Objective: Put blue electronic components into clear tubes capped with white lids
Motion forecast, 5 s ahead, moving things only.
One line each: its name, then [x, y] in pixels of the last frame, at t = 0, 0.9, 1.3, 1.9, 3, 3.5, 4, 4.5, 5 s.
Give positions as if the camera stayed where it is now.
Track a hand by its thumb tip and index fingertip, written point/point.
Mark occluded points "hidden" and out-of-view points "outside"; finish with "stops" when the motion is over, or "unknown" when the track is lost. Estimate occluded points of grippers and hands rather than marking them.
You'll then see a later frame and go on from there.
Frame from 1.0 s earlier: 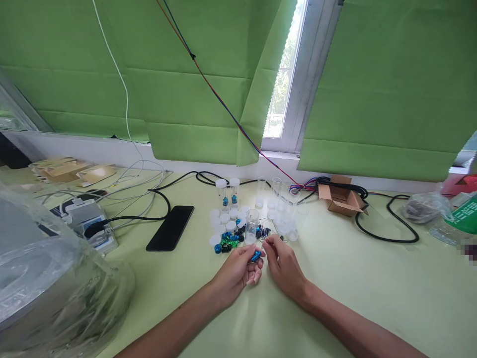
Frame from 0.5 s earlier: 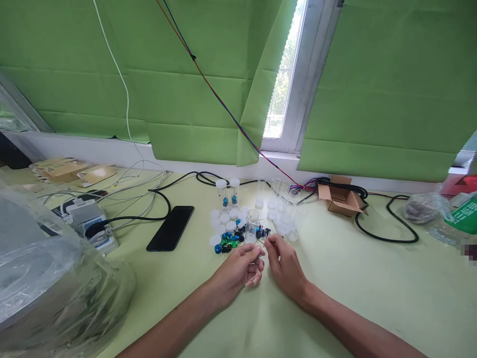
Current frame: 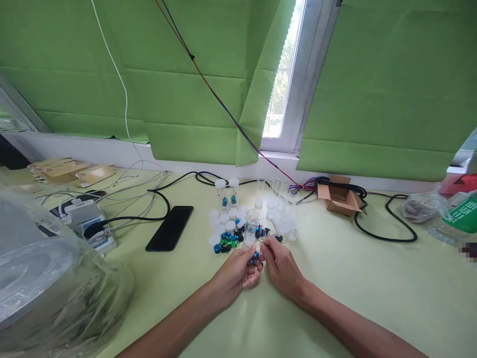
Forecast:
left hand: [260, 244]/[261, 259] [261, 247]/[262, 268] [262, 248]/[263, 269] [263, 250]/[264, 269] [258, 245]/[262, 263] stops

